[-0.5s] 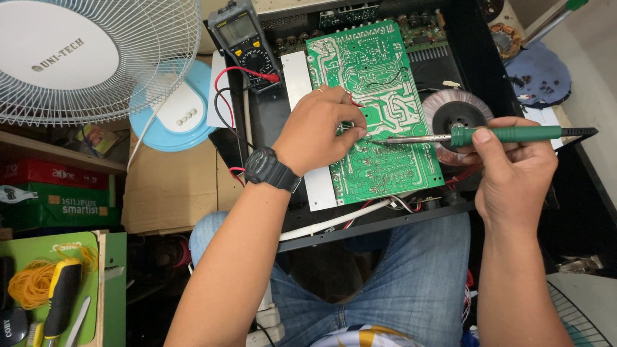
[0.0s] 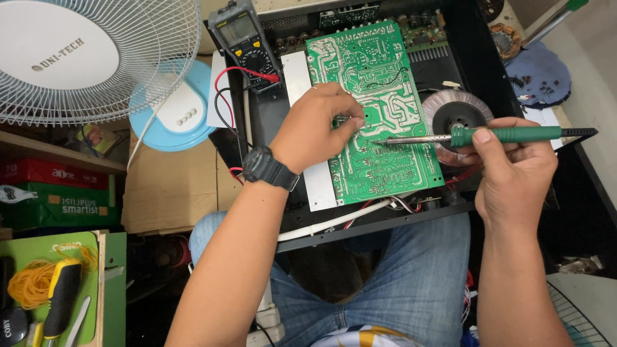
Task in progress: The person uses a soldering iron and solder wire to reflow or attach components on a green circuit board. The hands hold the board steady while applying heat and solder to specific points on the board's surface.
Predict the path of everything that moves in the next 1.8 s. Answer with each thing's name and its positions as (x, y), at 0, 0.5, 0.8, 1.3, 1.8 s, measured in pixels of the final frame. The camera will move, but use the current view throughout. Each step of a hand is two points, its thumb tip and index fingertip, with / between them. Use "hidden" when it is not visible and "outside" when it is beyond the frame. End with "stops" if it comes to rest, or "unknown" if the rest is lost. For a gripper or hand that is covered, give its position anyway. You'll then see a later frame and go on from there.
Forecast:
right hand: (480, 129)/(490, 126) (495, 128)/(503, 124) (485, 128)/(494, 125) stops

